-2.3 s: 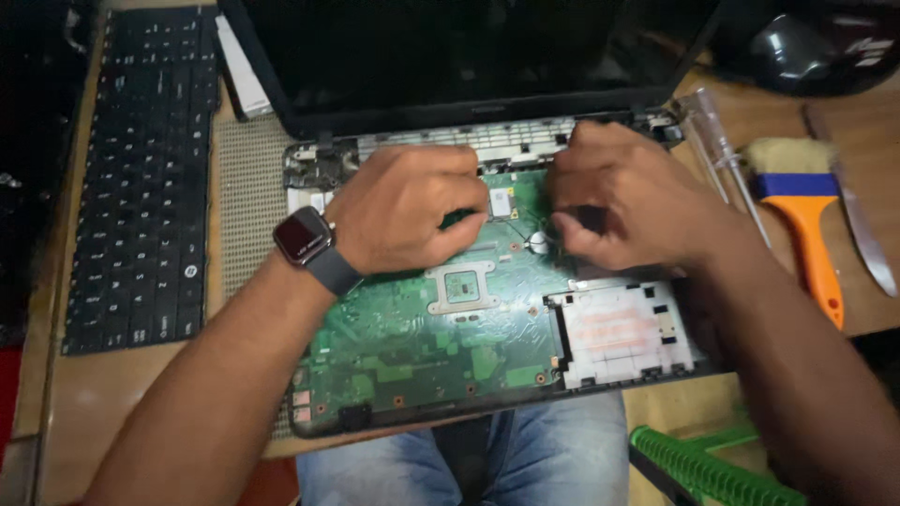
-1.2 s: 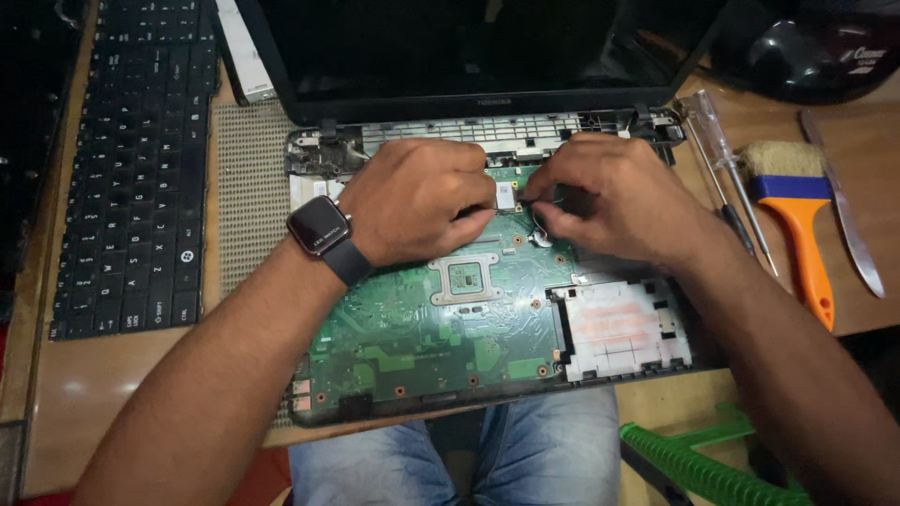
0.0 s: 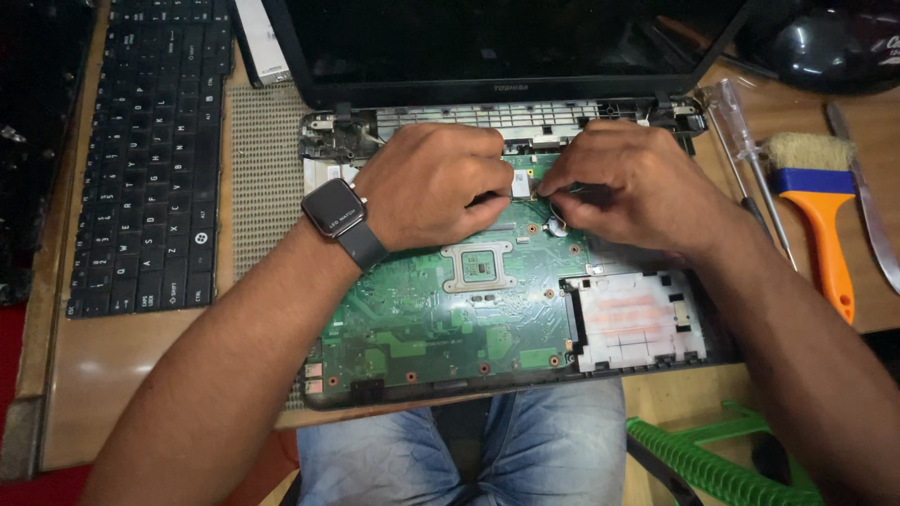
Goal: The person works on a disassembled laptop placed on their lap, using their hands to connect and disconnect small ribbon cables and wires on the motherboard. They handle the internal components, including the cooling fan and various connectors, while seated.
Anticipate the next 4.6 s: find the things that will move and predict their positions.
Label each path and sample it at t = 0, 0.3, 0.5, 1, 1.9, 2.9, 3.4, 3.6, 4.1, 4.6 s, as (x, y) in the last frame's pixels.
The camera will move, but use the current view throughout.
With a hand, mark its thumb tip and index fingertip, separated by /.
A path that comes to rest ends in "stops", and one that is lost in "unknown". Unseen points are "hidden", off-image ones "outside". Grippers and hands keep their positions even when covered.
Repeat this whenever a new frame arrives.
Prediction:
thin black antenna wire: (525, 198) (523, 200) (523, 199) (523, 199) (525, 198) (548, 194) (539, 191) (535, 190) (526, 187) (525, 193)
left hand: (506, 192)/(484, 197) (505, 190)/(480, 197) (503, 190)/(477, 197) (504, 194)/(478, 197) (504, 203)/(492, 200) (525, 216)/(565, 168) (555, 221)/(576, 163) (546, 196)/(592, 218) (522, 173)/(523, 142) (498, 202)/(491, 205)
right hand: (547, 199)/(540, 195) (548, 199)/(539, 195) (548, 196)/(538, 195) (551, 200)/(537, 193) (571, 186)/(536, 172) (617, 120)/(621, 103) (573, 171)/(566, 109) (558, 202)/(544, 121) (617, 144)/(575, 142) (638, 140)/(608, 135)

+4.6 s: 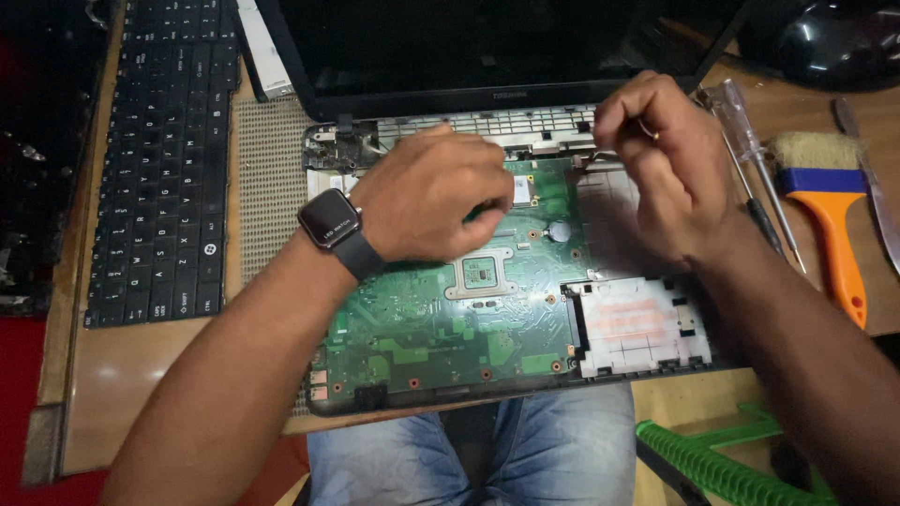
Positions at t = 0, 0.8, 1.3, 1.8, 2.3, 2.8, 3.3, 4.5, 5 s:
thin black antenna wire: (523, 199) (521, 210) (509, 208) (499, 207) (497, 159) (501, 157) (503, 138) (495, 151) (498, 154)
thin white antenna wire: hidden hidden hidden hidden (664, 169) (616, 204) (619, 197) stops
left hand: (497, 208)/(491, 211) (525, 182)/(520, 168) (523, 184)/(518, 182) (438, 190)/(444, 186) (459, 143)/(459, 142) (433, 143)/(455, 133) (366, 88)/(400, 81) (394, 157)/(405, 154) (406, 149)/(412, 163)
right hand: (634, 145)/(603, 140) (542, 172)/(558, 165) (540, 186)/(543, 173) (584, 127)/(580, 131) (607, 114)/(602, 109) (554, 187)/(556, 176) (561, 177)/(553, 164) (571, 179)/(558, 164) (574, 179)/(557, 167)

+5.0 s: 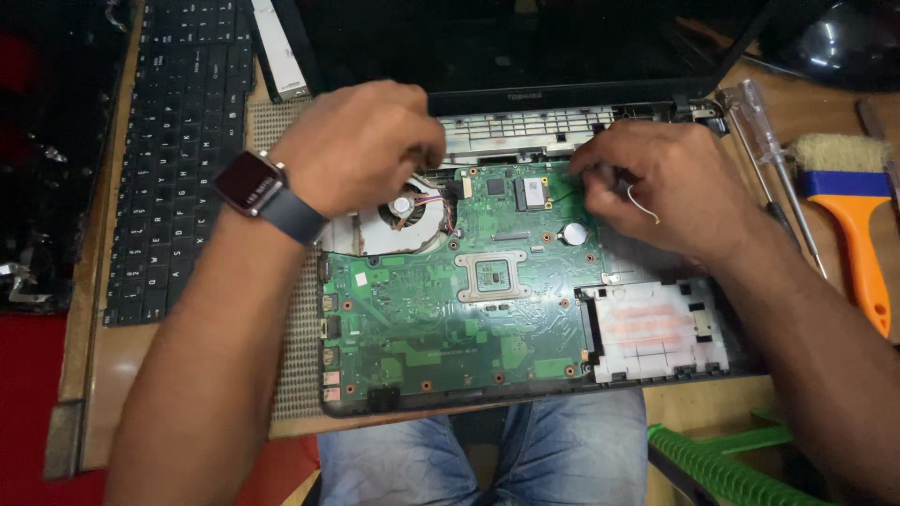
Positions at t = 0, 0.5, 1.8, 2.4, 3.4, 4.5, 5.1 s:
thin black antenna wire: (513, 156) (530, 154) (561, 157) (551, 157) (557, 155) (570, 166) (567, 161)
thin white antenna wire: (633, 200) (631, 195) hidden (618, 199) (627, 191) (639, 171) (637, 188)
left hand: (420, 151)/(426, 165) (464, 182)/(486, 167) (502, 181)/(527, 151) (499, 176)/(537, 145) (498, 179)/(538, 146) stops
right hand: (590, 182)/(573, 170) (595, 164)/(576, 158) (607, 139)/(580, 126) (577, 182)/(563, 154) (599, 178)/(569, 170) (590, 166)/(588, 152) (600, 176)/(586, 161)

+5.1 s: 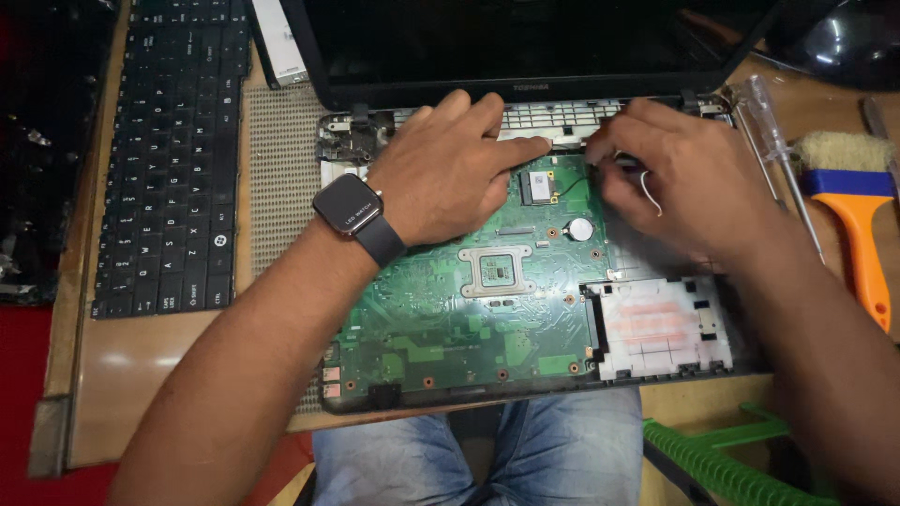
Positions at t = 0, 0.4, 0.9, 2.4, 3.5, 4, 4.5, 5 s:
thin white antenna wire: (644, 184) (657, 185) (680, 180) (651, 172) hidden hidden (616, 179) (608, 167)
right hand: (607, 171)/(592, 155) (612, 191)/(594, 149) (626, 156)/(612, 144) (612, 164)/(591, 152) (629, 150)/(653, 108) (606, 161)/(584, 131) (585, 174)/(568, 147) (627, 179)/(581, 145)

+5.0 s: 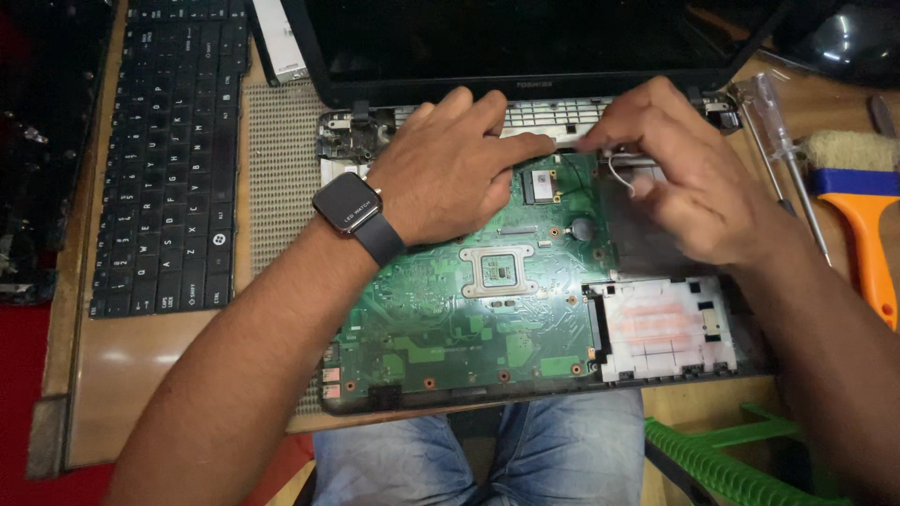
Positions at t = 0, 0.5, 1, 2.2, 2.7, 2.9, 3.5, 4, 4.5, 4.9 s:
thin white antenna wire: (613, 166) (629, 187) (613, 167) hidden hidden hidden hidden hidden hidden hidden
right hand: (632, 178)/(585, 143) (623, 152)/(595, 152) (603, 167)/(601, 158) (580, 182)/(568, 176) (574, 189)/(562, 178) (578, 188)/(564, 180) (577, 186)/(561, 176) stops

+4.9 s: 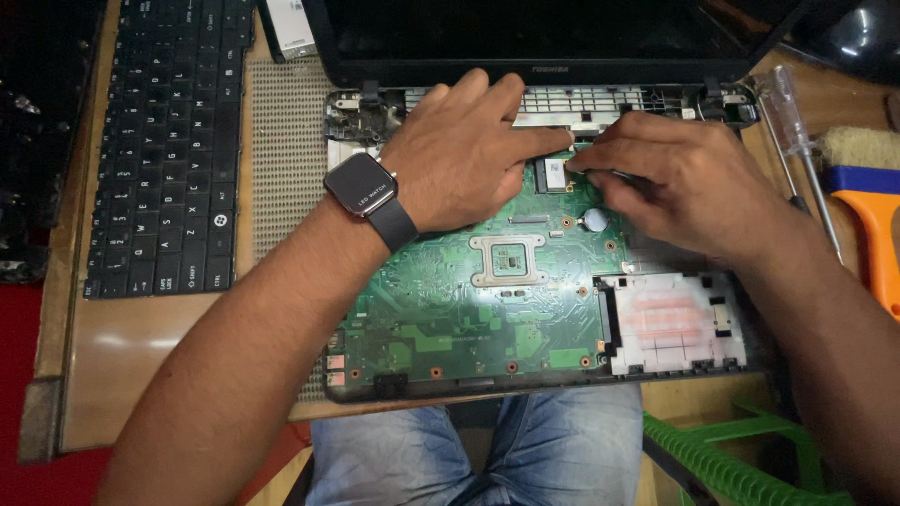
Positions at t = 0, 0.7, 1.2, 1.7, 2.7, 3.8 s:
thin black antenna wire: (581, 142) (580, 141) (580, 142) (580, 141) (565, 143) (552, 135)
left hand: (517, 167)/(566, 132) (516, 165)/(567, 131) (514, 166)/(565, 133) (516, 167)/(565, 132) (509, 126)/(510, 114) (508, 119)/(516, 109)
right hand: (598, 177)/(572, 163) (599, 176)/(571, 160) (604, 159)/(566, 162) (607, 164)/(569, 161) (681, 99)/(655, 84) (612, 175)/(597, 152)

